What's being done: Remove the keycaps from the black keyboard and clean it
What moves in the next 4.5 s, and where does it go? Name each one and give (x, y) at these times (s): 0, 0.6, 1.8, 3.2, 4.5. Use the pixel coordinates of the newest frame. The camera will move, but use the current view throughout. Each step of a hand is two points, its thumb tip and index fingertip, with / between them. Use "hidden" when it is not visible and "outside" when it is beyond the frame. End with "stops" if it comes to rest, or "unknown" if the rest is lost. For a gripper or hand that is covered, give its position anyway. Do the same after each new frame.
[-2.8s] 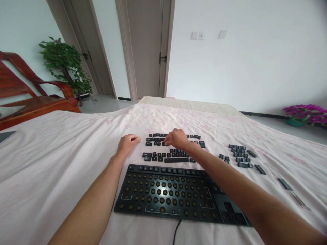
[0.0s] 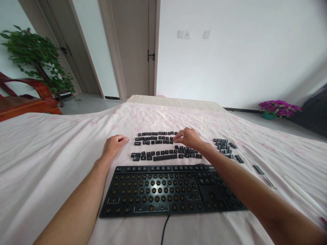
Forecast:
wide black Shift keycap: (136, 154) (136, 154) (136, 154) (136, 154) (135, 148)
left hand: (128, 139)/(127, 141) (129, 139)/(127, 141) (129, 140)/(127, 141) (129, 140)/(127, 141) (133, 151)/(134, 149)
right hand: (175, 141)/(174, 141) (178, 146)/(178, 145) (187, 147)/(186, 146) (186, 136)/(185, 136) (142, 145)/(142, 145)

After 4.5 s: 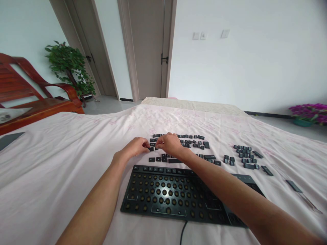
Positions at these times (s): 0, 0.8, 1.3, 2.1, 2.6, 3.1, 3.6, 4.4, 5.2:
left hand: (148, 151)/(149, 149) (143, 139)/(142, 142) (142, 141)/(141, 143) stops
right hand: (158, 146)/(157, 147) (165, 154)/(165, 154) (163, 146)/(163, 146) (174, 154)/(174, 153) (172, 146)/(172, 146) (184, 154)/(183, 152) (183, 146)/(182, 146) (193, 155)/(192, 154) (195, 146)/(194, 146)

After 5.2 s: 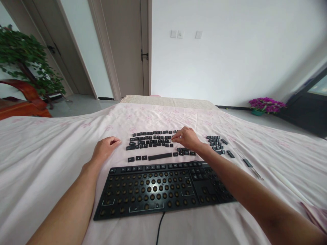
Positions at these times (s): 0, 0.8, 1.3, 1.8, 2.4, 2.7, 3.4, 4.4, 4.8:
black spacebar keycap: (160, 157) (160, 157) (160, 157) (160, 157) (160, 157) (160, 157) hidden (155, 157) (152, 149)
long black Shift keycap: (186, 149) (186, 149) (186, 149) (186, 148) (183, 145) (182, 144) (181, 144) (181, 144) hidden
small black keycap: (131, 159) (131, 159) (131, 159) (131, 159) (131, 159) (131, 159) (131, 159) (129, 152) (129, 152)
small black keycap: (138, 158) (138, 158) (138, 158) (138, 158) (138, 158) (138, 158) (138, 158) (137, 151) (137, 151)
left hand: (121, 142)/(119, 143) (121, 142)/(119, 143) (121, 142)/(119, 143) (121, 143)/(119, 143) (121, 142)/(119, 143) (123, 143)/(122, 144) (130, 161)/(132, 158) (122, 142)/(120, 146) (120, 143)/(118, 146)
right hand: (173, 140)/(172, 140) (177, 143)/(177, 143) (188, 146)/(186, 144) (188, 147)/(186, 146) (184, 141)/(183, 141) (171, 145)/(170, 146) (140, 156)/(141, 155) (155, 156)/(154, 155) (153, 148)/(153, 148)

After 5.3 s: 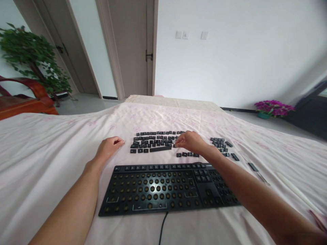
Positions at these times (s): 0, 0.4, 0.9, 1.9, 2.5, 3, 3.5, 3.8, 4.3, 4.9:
left hand: (124, 142)/(122, 144) (125, 143)/(122, 145) (124, 143)/(122, 145) (124, 142)/(122, 145) (125, 143)/(122, 145) (124, 143)/(122, 145) (125, 143)/(122, 145) (125, 143)/(122, 145) (125, 143)/(122, 145) (107, 156)/(112, 146)
right hand: (177, 145)/(176, 146) (180, 152)/(179, 151) (176, 146)/(176, 147) (166, 146)/(167, 149) (176, 143)/(175, 144) (185, 150)/(184, 150) (187, 147)/(186, 146) (192, 154)/(191, 152) (189, 150)/(188, 148) (233, 175)/(227, 163)

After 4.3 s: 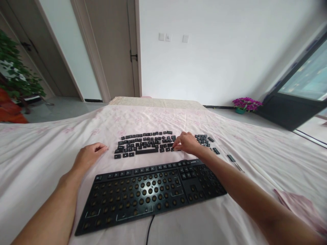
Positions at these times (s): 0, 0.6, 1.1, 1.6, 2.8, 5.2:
black keyboard: (154, 191) (158, 188) (154, 176) (150, 176) stops
left hand: (108, 148)/(105, 151) (84, 166)/(92, 153) (85, 157)/(93, 144) (78, 141)/(80, 137) (98, 143)/(94, 138) unknown
right hand: (175, 149)/(174, 147) (213, 168)/(209, 158) (203, 168)/(204, 155) (205, 151)/(201, 149) (188, 140)/(186, 140) (200, 153)/(195, 153)

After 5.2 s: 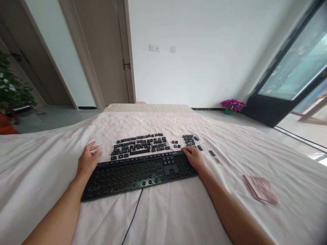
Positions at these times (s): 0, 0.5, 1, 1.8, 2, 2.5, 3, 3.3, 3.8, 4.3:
right hand: (185, 150)/(182, 151) (185, 150)/(182, 150) (185, 150)/(182, 151) (179, 138)/(177, 138) (180, 139)/(177, 139) (177, 139)/(175, 139) stops

